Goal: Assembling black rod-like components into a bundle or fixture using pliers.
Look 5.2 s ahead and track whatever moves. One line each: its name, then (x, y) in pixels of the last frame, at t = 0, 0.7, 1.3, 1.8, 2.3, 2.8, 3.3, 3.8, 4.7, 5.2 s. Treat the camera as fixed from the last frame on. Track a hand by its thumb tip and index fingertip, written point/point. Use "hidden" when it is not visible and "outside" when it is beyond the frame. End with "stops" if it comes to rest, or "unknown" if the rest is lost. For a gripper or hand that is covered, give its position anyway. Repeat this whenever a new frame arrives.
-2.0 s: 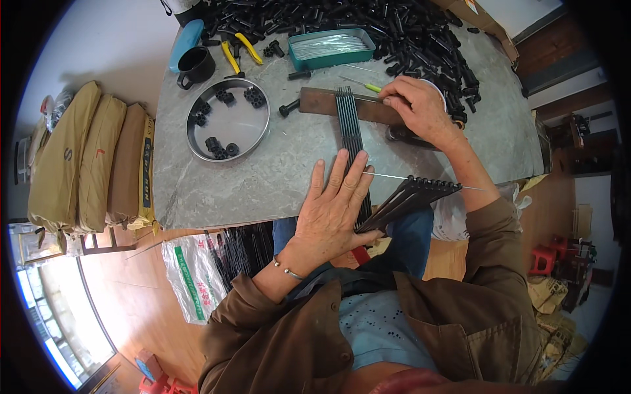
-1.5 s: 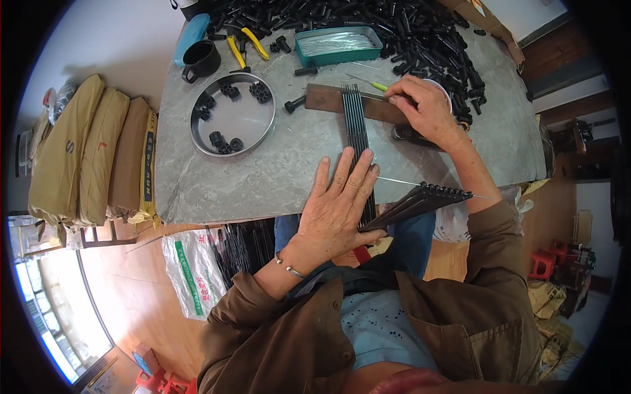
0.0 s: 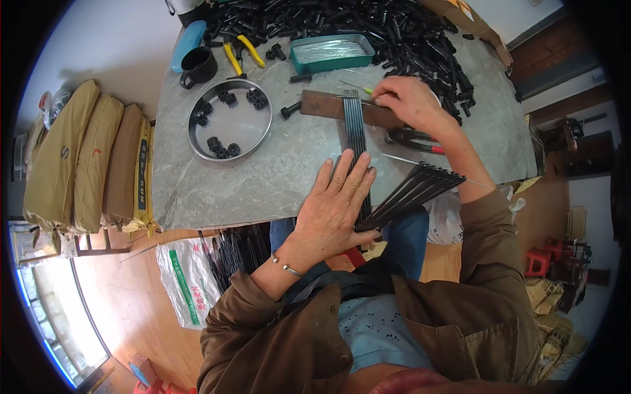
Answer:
thin metal wire: hidden hidden hidden hidden (342, 45) (357, 99) (351, 98) (351, 98) (343, 96) (343, 95)
right hand: (376, 97)/(375, 93) (369, 58)/(371, 56) (372, 80)/(377, 80) (344, 49)/(347, 45) (353, 46)/(357, 44) (378, 97)/(373, 93) (376, 96)/(372, 93) (378, 96)/(374, 93) (374, 97)/(371, 92) (372, 95)/(368, 91)

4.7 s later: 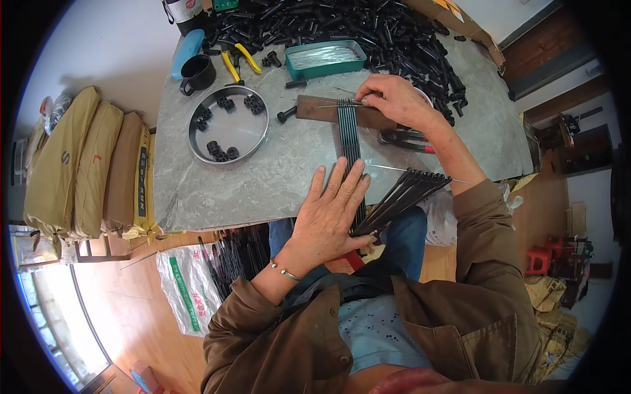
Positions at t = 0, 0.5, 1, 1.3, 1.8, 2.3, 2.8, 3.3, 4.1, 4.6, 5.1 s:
bundle of black umbrella ribs: hidden hidden hidden (359, 206) (360, 208) (368, 195) (311, 216) (333, 296) (381, 209) (363, 239) (408, 273)
thin metal wire: (343, 106) (343, 106) (343, 106) (343, 106) (343, 106) (343, 106) hidden hidden hidden hidden (380, 235)
thin metal wire: (337, 100) (337, 99) (344, 100) (354, 102) (347, 101) (350, 101) hidden hidden hidden hidden (401, 241)
right hand: (367, 100)/(364, 95) (365, 99)/(362, 94) (357, 94)/(351, 90) (374, 97)/(368, 93) (371, 96)/(364, 93) (358, 152)/(339, 140) (352, 257)/(336, 254) (365, 283)/(360, 280) (347, 266)/(342, 256) (343, 297)/(339, 289) (501, 238)/(456, 229)

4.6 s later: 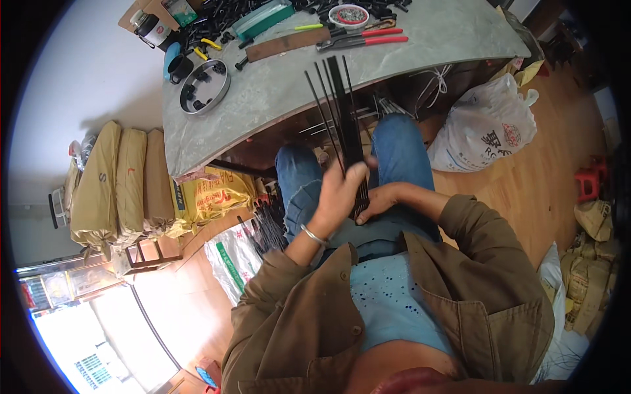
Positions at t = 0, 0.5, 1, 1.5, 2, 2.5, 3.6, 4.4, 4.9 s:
bundle of black umbrella ribs: (351, 148) (378, 148) (361, 175) (347, 176) (348, 179) (355, 147) (368, 145) (341, 210) (326, 216)
thin metal wire: hidden (359, 135) (334, 132) (342, 131) (350, 130) (357, 129) (365, 130) (322, 143) (317, 147)
thin metal wire: hidden (365, 122) (341, 121) (346, 115) (351, 110) (356, 104) (371, 101) (319, 133) (310, 142)
black plastic tubular cap: hidden hidden hidden hidden hidden hidden outside (266, 161) (254, 156)
left hand: (359, 157)/(365, 152) (378, 127)/(387, 134) (360, 133)/(358, 125) (349, 147)/(346, 129) (346, 147)/(347, 124) outside outside (287, 155)/(295, 146) (269, 142)/(278, 134)
right hand: (359, 224)/(358, 219) (393, 31)/(337, 48) (372, 114)/(365, 106) (354, 121)/(353, 117) (336, 163)/(326, 156) (343, 136)/(331, 136) (358, 130)/(346, 133) (317, 157)/(304, 164) (305, 172)/(296, 171)

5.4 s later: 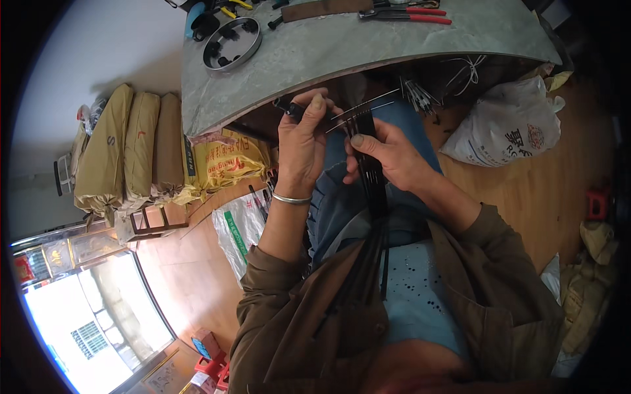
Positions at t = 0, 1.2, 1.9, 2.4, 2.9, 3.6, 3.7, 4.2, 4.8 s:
thin metal wire: (361, 113) hidden hidden (354, 109) (353, 108) (357, 108) (354, 109) (348, 109) (345, 112)
thin metal wire: (365, 103) hidden hidden (357, 98) (355, 98) (357, 98) (353, 100) (344, 103) (343, 104)
black plastic tubular cap: (292, 108) (301, 102) (294, 105) (299, 101) (295, 100) (301, 133) stops
left hand: (315, 98)/(320, 90) (324, 97)/(322, 90) (317, 99)/(316, 94) (324, 95)/(320, 91) (324, 96)/(320, 90) (325, 124)/(318, 113) (331, 126)/(321, 114) (326, 125)/(323, 112) (322, 124)/(321, 112)

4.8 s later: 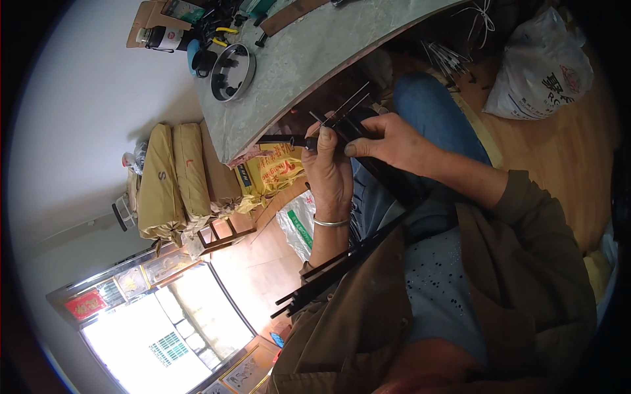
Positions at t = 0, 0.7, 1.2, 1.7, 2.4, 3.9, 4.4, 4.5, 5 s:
black plastic tubular cap: (307, 143) (308, 153) (301, 149) (315, 93) (313, 97) (315, 103) (314, 103) (315, 101) (319, 101)
left hand: (325, 132)/(324, 119) (327, 139)/(328, 128) (304, 128)/(324, 123) (307, 84)/(334, 89) (313, 96)/(323, 80) (339, 128)/(328, 112) (337, 131)/(326, 109) (338, 132)/(327, 109) (339, 133)/(331, 106)
right hand: (348, 152)/(350, 150) (349, 154)/(348, 150) (341, 145)/(334, 124) (345, 138)/(341, 125) (346, 132)/(346, 126) (349, 140)/(354, 120) (349, 143)/(352, 140) (351, 141)/(353, 140) (351, 142)/(347, 136)

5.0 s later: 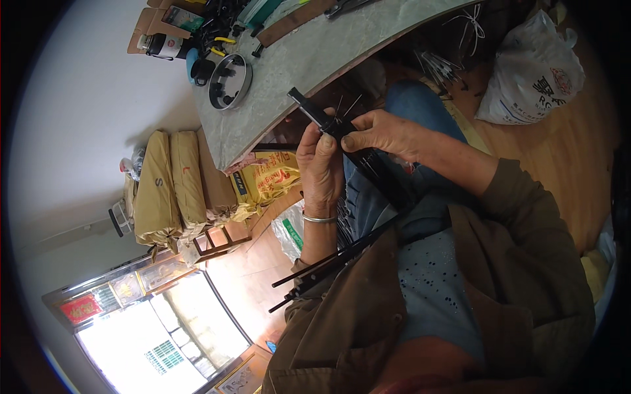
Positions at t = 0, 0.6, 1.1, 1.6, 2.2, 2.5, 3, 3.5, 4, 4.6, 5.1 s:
bundle of black umbrella ribs: (386, 183) (390, 176) (365, 132) (357, 129) (365, 138) (363, 139) (362, 142) (362, 145) (365, 146) (360, 152) (359, 154)
black plastic tubular cap: (312, 108) (324, 90) (324, 62) (319, 64) (322, 73) (317, 71) (315, 79) (313, 78) (314, 80) (305, 86) (303, 90)
left hand: (330, 139)/(323, 113) (310, 140)/(307, 108) (335, 86)/(323, 77) (339, 87)/(327, 80) (342, 98)/(331, 86) (334, 99)/(325, 88) (337, 104)/(324, 91) (333, 104)/(321, 93) (337, 110)/(324, 95) (330, 108)/(320, 99) (327, 113)/(319, 102)
right hand: (342, 148)/(339, 142) (346, 123)/(338, 121) (341, 95)/(336, 88) (349, 98)/(356, 90) (349, 110)/(363, 114) (341, 114)/(360, 116) (342, 118)/(361, 120) (343, 124)/(365, 121) (345, 126)/(358, 119) (339, 131)/(356, 128) (340, 131)/(358, 128)

